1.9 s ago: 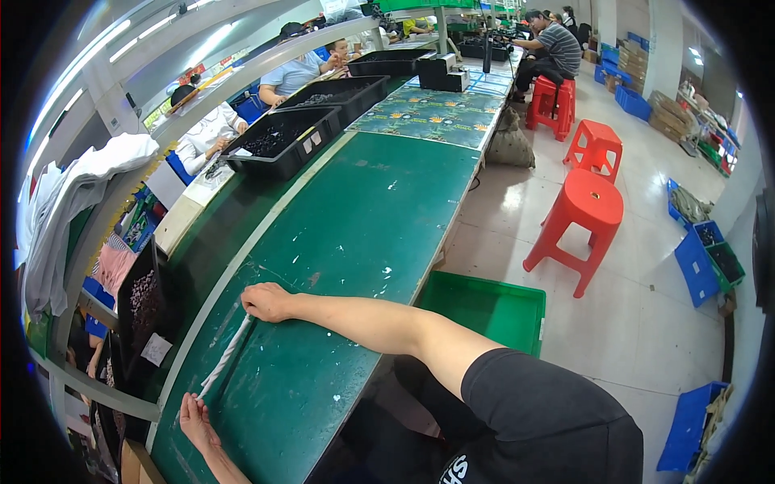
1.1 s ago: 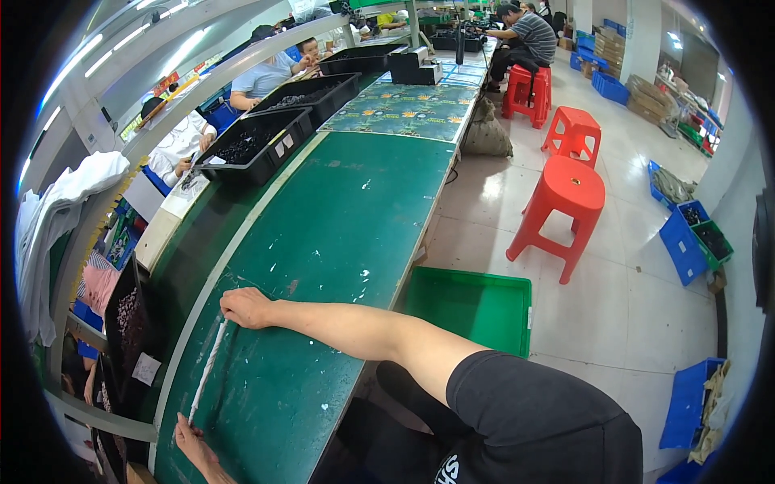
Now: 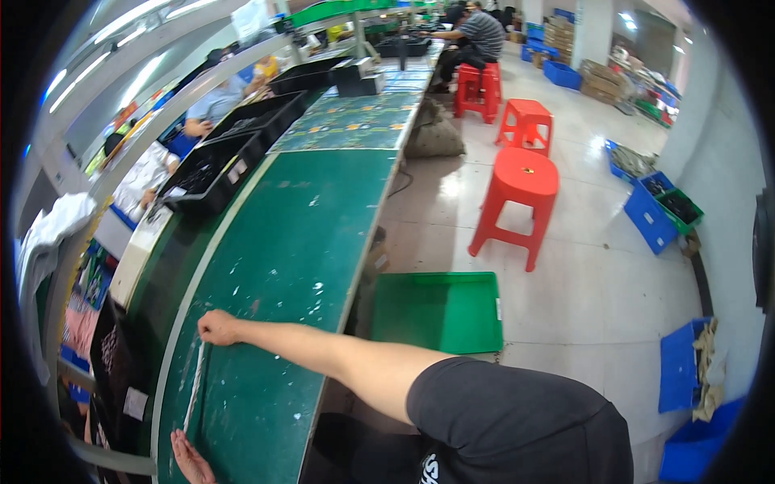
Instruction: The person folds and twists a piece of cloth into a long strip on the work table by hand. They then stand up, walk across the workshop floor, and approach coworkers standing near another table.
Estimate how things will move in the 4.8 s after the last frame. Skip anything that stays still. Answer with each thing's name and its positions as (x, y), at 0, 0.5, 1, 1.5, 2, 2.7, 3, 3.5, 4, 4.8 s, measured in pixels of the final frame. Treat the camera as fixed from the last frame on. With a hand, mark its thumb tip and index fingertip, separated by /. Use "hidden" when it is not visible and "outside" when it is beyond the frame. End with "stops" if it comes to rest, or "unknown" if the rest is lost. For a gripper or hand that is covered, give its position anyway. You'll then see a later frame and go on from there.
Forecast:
white cloth strip: (195, 387) (192, 395) (199, 398) (196, 403) (199, 395) stops
left hand: (178, 443)/(172, 433) (169, 438)/(180, 448) (173, 436)/(186, 452) (170, 443)/(176, 443) (181, 445)/(174, 437) (179, 442)/(189, 453) (177, 442)/(190, 456) (170, 448)/(178, 449) (174, 445)/(171, 438) (179, 441)/(193, 458)
right hand: (201, 341)/(204, 339) (205, 347)/(207, 345) (211, 350)/(213, 349) (213, 355)/(216, 352) (209, 354)/(212, 352) stops

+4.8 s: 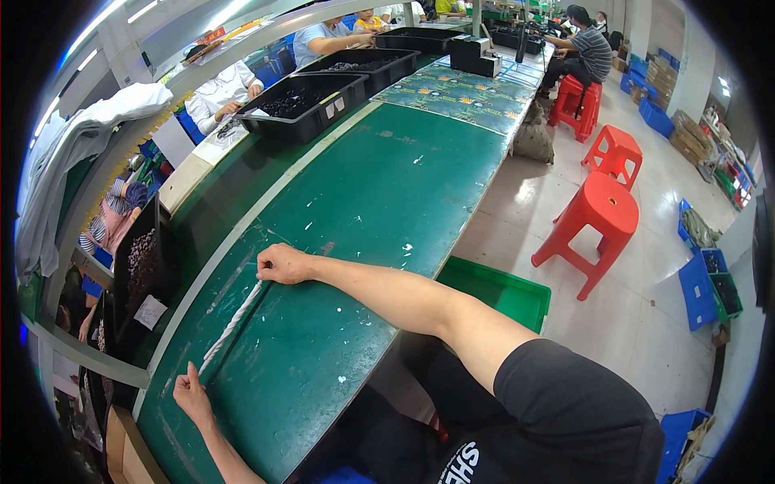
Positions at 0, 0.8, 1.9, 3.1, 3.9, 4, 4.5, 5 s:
left hand: (189, 363)/(196, 384) (173, 367)/(184, 376) (188, 365)/(195, 378) (173, 371)/(179, 371) (187, 361)/(198, 375) (186, 361)/(198, 376) (187, 360)/(200, 376) (198, 377)/(217, 391)

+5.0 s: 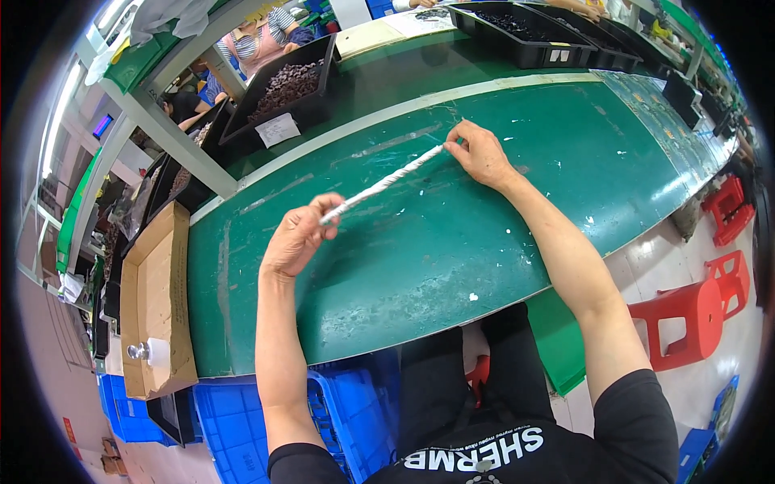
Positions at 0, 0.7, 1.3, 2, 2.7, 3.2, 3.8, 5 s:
white cloth strip: (383, 184) (365, 180) (387, 180) (368, 173) (384, 170) (384, 175) (375, 173) (377, 174)
left hand: (319, 211)/(326, 235) (295, 199)/(303, 189) (332, 225)/(328, 223) (279, 187)/(299, 191) (327, 208)/(325, 201) (309, 215)/(329, 211) (306, 197)/(306, 179) (296, 187)/(317, 177)
right hand: (450, 147)/(453, 145) (433, 163)/(435, 158) (443, 147)/(447, 145) (434, 159)/(438, 157) (447, 141)/(452, 140) (437, 147)/(440, 144) (432, 152)/(437, 151) (447, 151)/(455, 152)

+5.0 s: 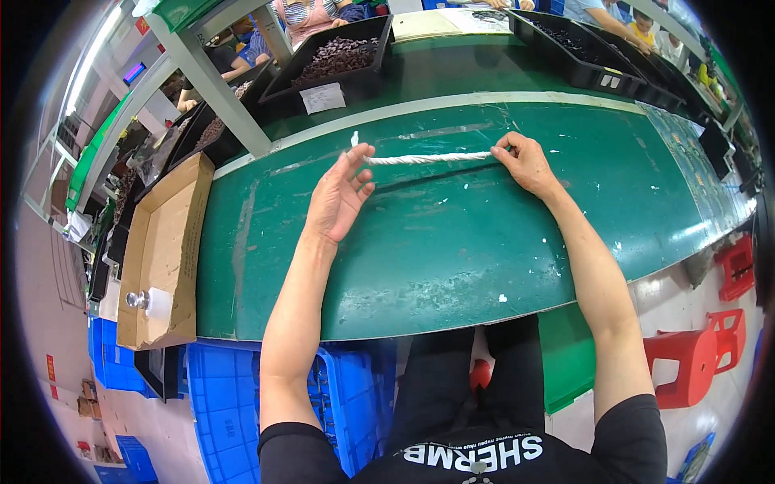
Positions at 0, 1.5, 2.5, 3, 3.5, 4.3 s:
white cloth strip: (424, 159) (417, 165) (424, 217) (426, 189) (423, 172) (398, 189)
left hand: (342, 155)/(364, 149) (319, 164)/(330, 168) (424, 210)/(418, 179) (413, 207)/(412, 192) (367, 198)/(370, 187) (389, 217)/(383, 206)
right hand: (494, 150)/(501, 153) (479, 152)/(484, 149) (426, 198)/(426, 201) (452, 149)/(456, 154) (455, 153)/(461, 150) (556, 468)/(550, 471)

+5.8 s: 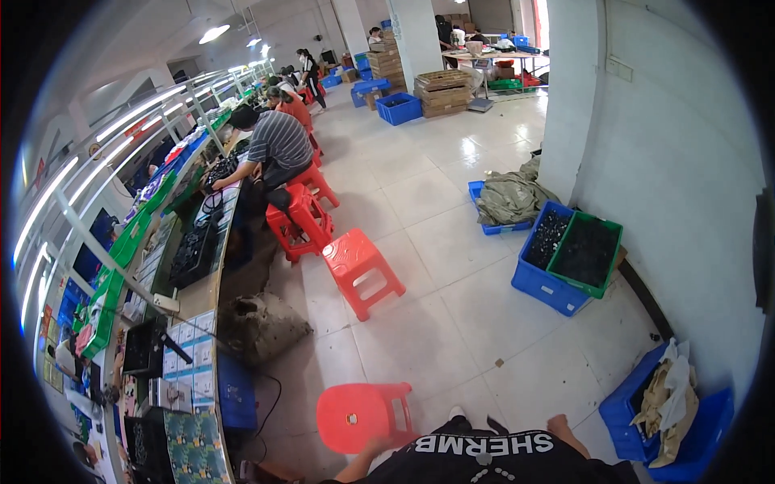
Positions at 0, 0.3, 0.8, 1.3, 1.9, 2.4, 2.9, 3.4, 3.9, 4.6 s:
white cloth strip: hidden (346, 219) (340, 168) (352, 132) (346, 124) (349, 103) (332, 108) (319, 112) (314, 106) (309, 100)
left hand: (389, 436)/(386, 436) (343, 233)/(347, 224) (336, 163)/(340, 163) (357, 126)/(359, 126) (339, 122)/(342, 125) (341, 106)/(341, 108) (335, 140)/(335, 142) (320, 111)/(320, 114) (321, 111)/(320, 113) (308, 98)/(308, 101)
right hand: (543, 424)/(545, 423) (590, 371)/(592, 371) (472, 188)/(472, 191) (490, 209)/(492, 209) (406, 123)/(408, 125) (434, 140)/(435, 140) (372, 101)/(374, 102) (376, 106)/(378, 106) (359, 98)/(360, 98) (361, 97)/(361, 97)

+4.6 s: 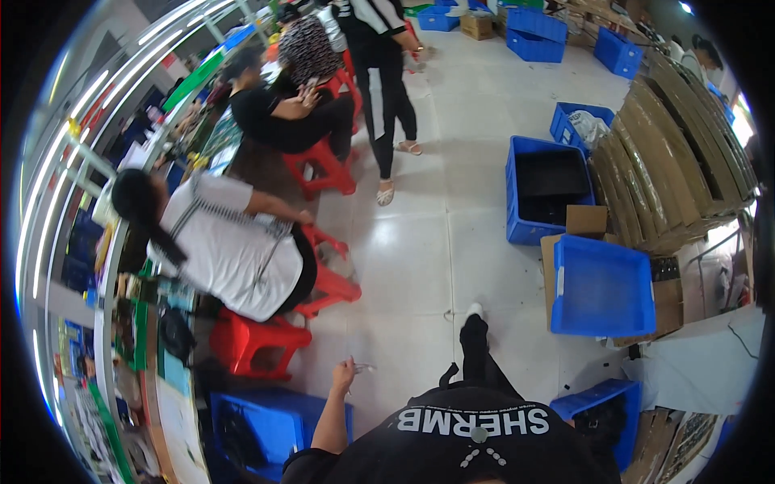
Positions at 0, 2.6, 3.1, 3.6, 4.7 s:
white cloth strip: (361, 368) hidden outside (629, 26) (692, 80)
left hand: (357, 359)/(355, 367) outside outside (627, 24)/(630, 25) (692, 78)/(692, 80)
right hand: (552, 427)/(553, 429) (596, 79)/(596, 82) (597, 107)/(595, 108) (626, 111)/(625, 114) (664, 133)/(663, 134)

